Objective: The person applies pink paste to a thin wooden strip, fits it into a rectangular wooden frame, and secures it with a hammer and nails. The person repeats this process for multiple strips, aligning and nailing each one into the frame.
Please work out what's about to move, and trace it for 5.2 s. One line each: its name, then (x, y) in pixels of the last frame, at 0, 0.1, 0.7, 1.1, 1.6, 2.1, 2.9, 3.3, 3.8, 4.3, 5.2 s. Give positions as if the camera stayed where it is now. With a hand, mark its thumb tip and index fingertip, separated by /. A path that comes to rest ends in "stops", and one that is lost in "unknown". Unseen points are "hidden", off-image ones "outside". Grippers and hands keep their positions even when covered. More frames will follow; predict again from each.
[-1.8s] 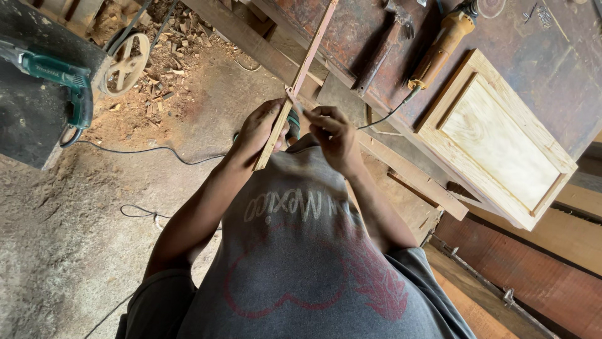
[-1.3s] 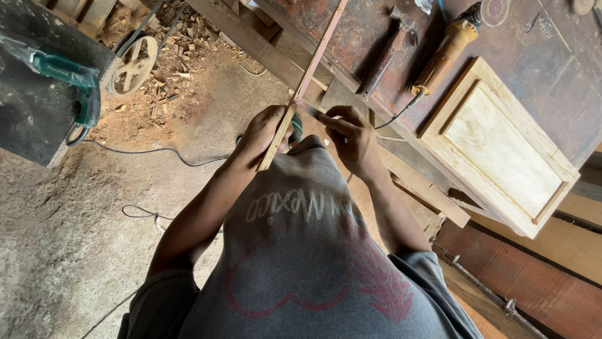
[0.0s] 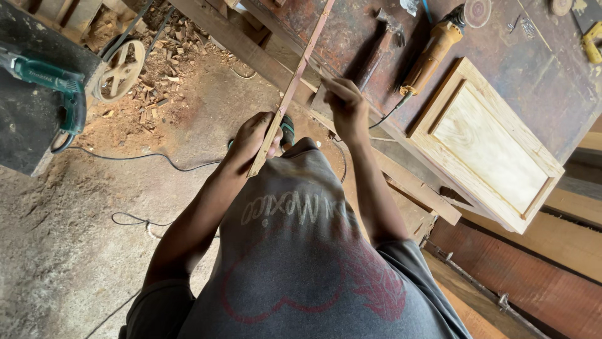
thin wooden strip: (294, 83) (295, 78) (297, 77) (293, 80) (282, 78) (274, 92) outside outside outside outside (327, 12)
small putty knife: (322, 77) (316, 72) (325, 74) (313, 117) (343, 113) (336, 113) (334, 3) outside outside outside (329, 60)
left hand: (268, 113)/(279, 121) (268, 112)/(278, 121) (268, 114)/(277, 120) (268, 112)/(276, 120) (238, 140)/(252, 131) (223, 158)/(236, 152) (247, 0)/outside outside outside outside (271, 50)/(291, 54)
right hand: (328, 95)/(322, 80) (319, 87)/(317, 72) (335, 82)/(325, 73) (326, 119)/(315, 116) (350, 115)/(347, 109) (343, 120)/(341, 113) (340, 14)/(337, 4) outside outside outside (329, 80)/(335, 61)

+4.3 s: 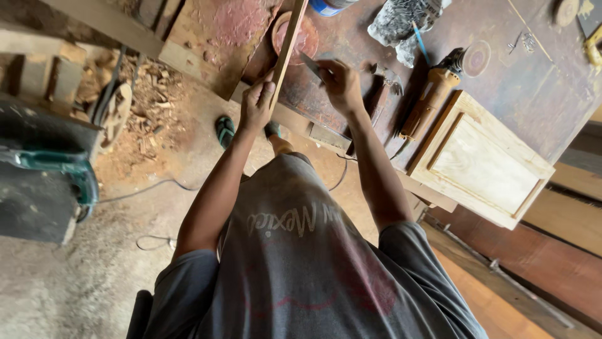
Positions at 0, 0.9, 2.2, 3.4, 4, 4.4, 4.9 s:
thin wooden strip: (295, 24) (331, 139) (339, 152) (336, 156) stops
small putty knife: (317, 70) (336, 174) (342, 188) (329, 199) (345, 197) (337, 214) (345, 198)
left hand: (273, 81)/(278, 68) (283, 185)/(300, 174) (301, 194)/(313, 179) (300, 191)/(313, 180) (304, 191)/(318, 181) stops
right hand: (322, 65)/(315, 60) (337, 190)/(341, 176) (341, 199)/(341, 190) (329, 211)/(327, 208) (351, 205)/(346, 197) (340, 222)/(336, 214) (352, 208)/(349, 201)

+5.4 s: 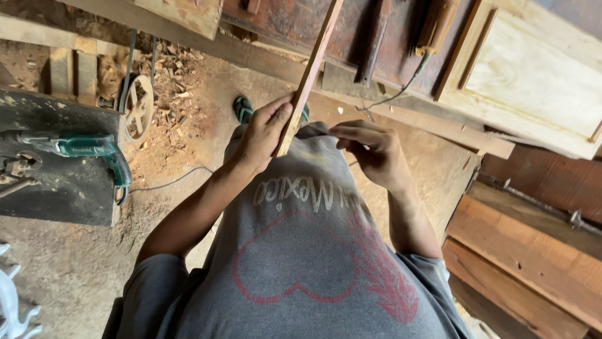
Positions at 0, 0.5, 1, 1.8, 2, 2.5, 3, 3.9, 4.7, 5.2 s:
thin wooden strip: (317, 54) outside outside outside outside (330, 4) (327, 12) (326, 17) (325, 22) (329, 23)
small putty knife: (331, 134) (349, 36) outside outside (363, 18) (335, 95) (343, 100) (339, 96) (329, 130) (343, 107)
left hand: (291, 105)/(302, 92) (239, 71)/(246, 42) (244, 7)/outside (247, 25)/(247, 2) (262, 58)/(268, 34) (295, 74)/(309, 61) (293, 79)/(306, 67) (299, 76)/(312, 66) (301, 69)/(313, 55) (306, 68)/(317, 55)
right hand: (343, 142)/(335, 132) (353, 55)/(354, 33) outside outside (365, 30)/(366, 17) (343, 108)/(341, 95) (352, 114)/(346, 99) (349, 111)/(342, 98) (339, 153)/(334, 131) (353, 124)/(347, 109)

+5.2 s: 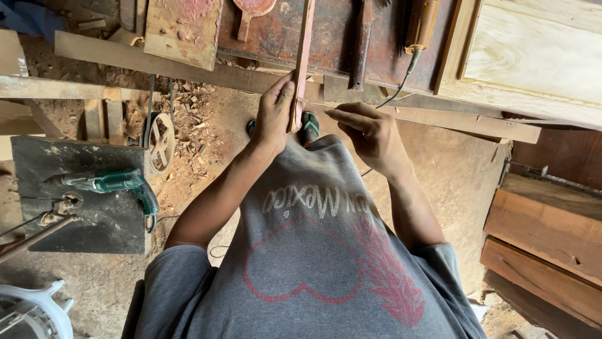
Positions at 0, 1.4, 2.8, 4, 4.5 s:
thin wooden strip: (306, 38) (323, 75) (273, 72) outside outside
small putty knife: (325, 111) (336, 79) (295, 92) (378, 122) (302, 8)
left hand: (291, 81)/(301, 68) (285, 132)/(297, 124) (257, 112)/(245, 104) outside outside
right hand: (338, 125)/(329, 112) (324, 82)/(337, 71) (294, 98)/(291, 99) (383, 116)/(379, 115) (311, 15)/(303, 3)

